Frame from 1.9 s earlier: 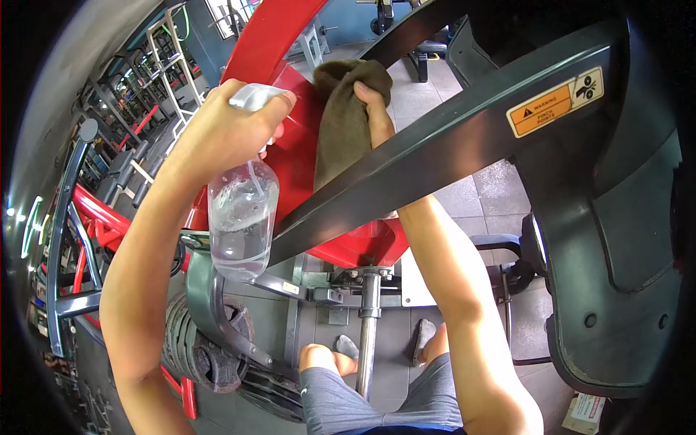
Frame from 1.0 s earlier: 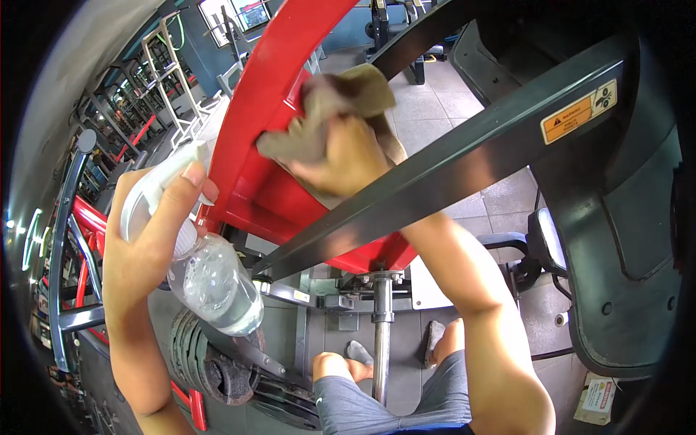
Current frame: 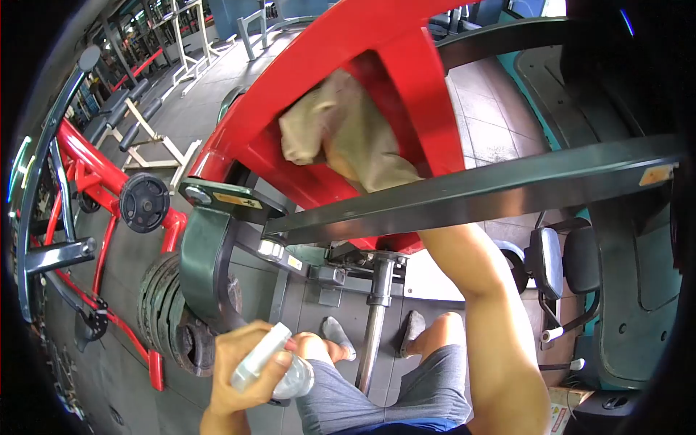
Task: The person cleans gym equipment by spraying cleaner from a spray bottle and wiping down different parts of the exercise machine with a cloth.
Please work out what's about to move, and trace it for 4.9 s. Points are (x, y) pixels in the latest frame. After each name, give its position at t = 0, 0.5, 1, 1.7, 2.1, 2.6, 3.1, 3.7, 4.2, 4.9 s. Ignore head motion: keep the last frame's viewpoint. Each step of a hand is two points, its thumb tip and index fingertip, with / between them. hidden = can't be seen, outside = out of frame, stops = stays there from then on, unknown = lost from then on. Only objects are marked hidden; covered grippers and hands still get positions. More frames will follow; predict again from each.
clear spray bottle with white trigger: (278, 366) (288, 374) (312, 377) (302, 389) (307, 392) (320, 378) (327, 375) (364, 288) (339, 313) (346, 320)
olive-brown cloth: (343, 128) (317, 158) (386, 240) (403, 240) (385, 252) (381, 290) (369, 262) (434, 282) (384, 267) (393, 260)
left hand: (289, 357)/(287, 348) (296, 364)/(296, 361) (323, 371)/(323, 368) (317, 387)/(314, 379) (319, 389)/(318, 382) (336, 375)/(334, 367) (341, 372)/(341, 364) (376, 276)/(375, 269) (348, 305)/(345, 299) (353, 314)/(350, 309)
right hand: (314, 132)/(310, 113) (279, 186)/(279, 145) (369, 258)/(376, 240) (405, 252)/(402, 223) (386, 269)/(382, 258) (374, 299)/(367, 293) (368, 275)/(366, 255) (444, 276)/(449, 270) (376, 279)/(379, 260) (390, 270)/(394, 253)

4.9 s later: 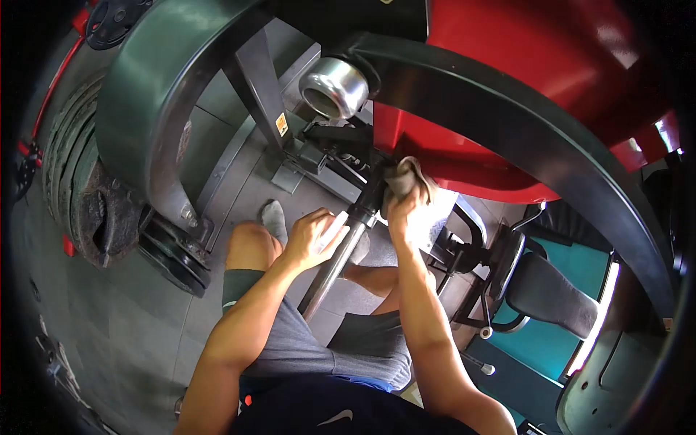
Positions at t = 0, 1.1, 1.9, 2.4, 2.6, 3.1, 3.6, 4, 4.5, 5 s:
clear spray bottle with white trigger: (331, 234) (324, 234) (321, 223) (319, 218) (312, 213) (322, 243) (334, 382) outside outside outside
olive-brown cloth: (408, 182) (425, 207) (431, 168) (354, 144) (401, 189) (613, 165) (563, 195) (543, 165) (305, 357) outside
left hand: (343, 229)/(342, 220) (338, 222)/(335, 220) (336, 217)/(330, 214) (335, 210)/(328, 205) (328, 202)/(323, 201) (338, 225)/(337, 222) (337, 370)/(323, 362) outside outside outside
right hand: (398, 191)/(414, 174) (456, 199)/(443, 187) (392, 170)/(396, 155) (331, 150)/(339, 133) (393, 207)/(398, 191) (591, 188)/(585, 168) (550, 198)/(547, 178) (529, 187)/(524, 180) (301, 366)/(311, 340) outside/(501, 431)

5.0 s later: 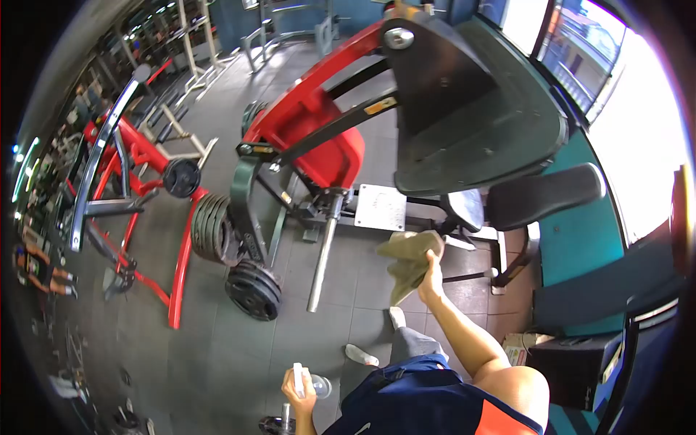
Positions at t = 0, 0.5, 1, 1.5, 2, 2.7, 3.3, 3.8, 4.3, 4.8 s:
clear spray bottle with white trigger: (311, 384) (435, 274) (505, 142) (487, 123) (422, 115) (362, 152) (355, 167) (357, 168) (361, 158) (368, 160)
olive-brown cloth: (412, 259) (573, 102) (567, 105) (549, 99) (541, 96) (458, 132) (485, 66) (499, 110) (518, 102) (469, 106)
left hand: (304, 373)/(305, 374) (444, 258)/(438, 259) (520, 131)/(508, 138) (521, 117)/(503, 126) (467, 104)/(453, 110) (383, 149)/(375, 153) (364, 161)/(360, 167) (376, 156)/(368, 164) (386, 150)/(388, 147) (391, 137)/(390, 138)
right hand: (431, 250)/(418, 247) (573, 124)/(564, 114) (563, 123)/(557, 99) (571, 117)/(548, 106) (552, 99)/(550, 109) (432, 157)/(438, 136) (468, 73)/(471, 53) (500, 129)/(500, 108) (514, 132)/(520, 109) (472, 139)/(474, 113)

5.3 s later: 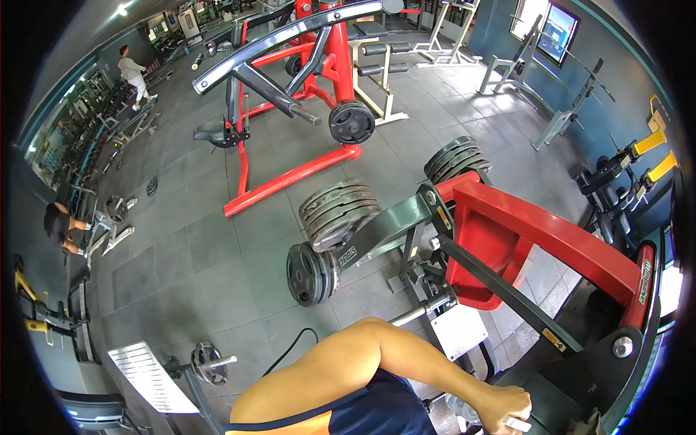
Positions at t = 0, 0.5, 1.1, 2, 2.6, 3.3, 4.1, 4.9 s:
clear spray bottle with white trigger: (484, 414) (521, 415) (502, 385) (491, 383) (485, 387) outside (428, 428) (453, 375)
olive-brown cloth: (587, 424) (559, 423) (554, 422) (544, 416) hidden hidden outside (496, 411)
left hand: outside/(513, 429) (524, 430)/(525, 419) (517, 392)/(511, 388) (506, 388)/(498, 382) (502, 394)/(494, 390) (482, 432)/(473, 427) (453, 427)/(443, 422) (473, 383)/(465, 378)
right hand: outside/(573, 425) outside/(556, 418) (535, 394)/(556, 397) (525, 421)/(544, 417) unknown

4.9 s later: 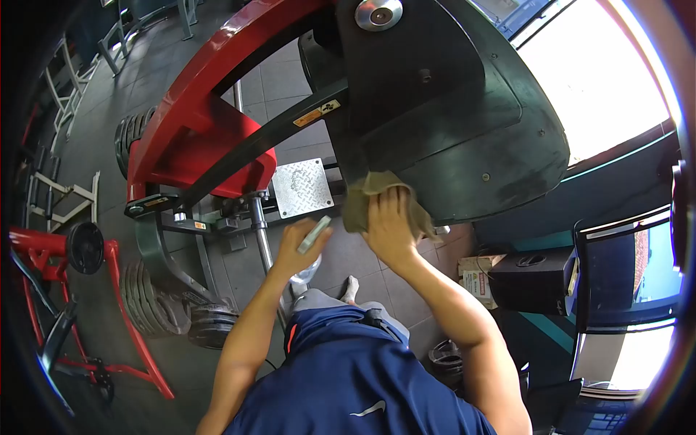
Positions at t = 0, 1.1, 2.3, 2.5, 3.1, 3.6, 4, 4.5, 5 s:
clear spray bottle with white trigger: (308, 254) (297, 290) (368, 294) (339, 313) (309, 329) (308, 329) (300, 323) (284, 324) (262, 347)
olive-brown cloth: (385, 203) (382, 206) (530, 82) (438, 59) outside (467, 61) (368, 126) (252, 132) (220, 205)
left hand: (328, 232)/(319, 239) (309, 271)/(298, 279) (376, 266)/(362, 269) (341, 289)/(325, 288) (299, 303)/(298, 303) (302, 303)/(297, 305) (296, 299)/(292, 302) (284, 303)/(281, 304) (249, 330)/(252, 328)
right hand: (366, 231)/(377, 187) (366, 239)/(376, 199) (542, 66)/(530, 53) (390, 42)/(414, 16) (332, 2)/outside (478, 43)/(476, 42) (350, 109)/(362, 101) (228, 162)/(234, 134) (208, 210)/(205, 196)

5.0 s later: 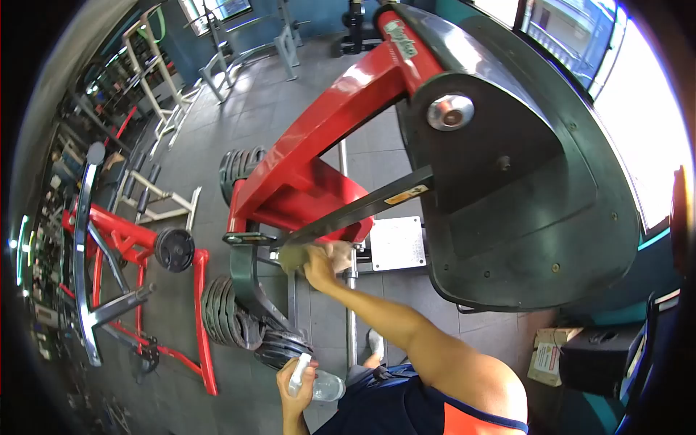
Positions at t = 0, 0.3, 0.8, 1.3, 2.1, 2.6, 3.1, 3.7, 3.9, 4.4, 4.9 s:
clear spray bottle with white trigger: (316, 383) (321, 377) (349, 378) (336, 368) (339, 357) (344, 355) (344, 353) (347, 366) (352, 368) (378, 377) (375, 377)
olive-brown cloth: (313, 257) (424, 239) (444, 212) (582, 283) (421, 162) (427, 135) (426, 136) (445, 240) (513, 238) (472, 243) (452, 286)
left hand: (310, 367)/(314, 366) (316, 359)/(318, 360) (349, 360)/(346, 358) (348, 360)/(347, 357) (351, 354)/(349, 352) (358, 352)/(354, 349) (357, 351)/(355, 349) (361, 363)/(362, 358) (367, 363)/(368, 359) (396, 376)/(395, 371) (394, 380)/(391, 372)
right hand: (301, 259)/(301, 246) (417, 248)/(424, 224) (414, 204)/(430, 193) (573, 286)/(589, 250) (410, 186)/(412, 162) (411, 141)/(425, 122) (409, 150)/(428, 126) (430, 244)/(433, 232) (491, 240)/(503, 214) (449, 223)/(457, 213) (417, 285)/(425, 264)

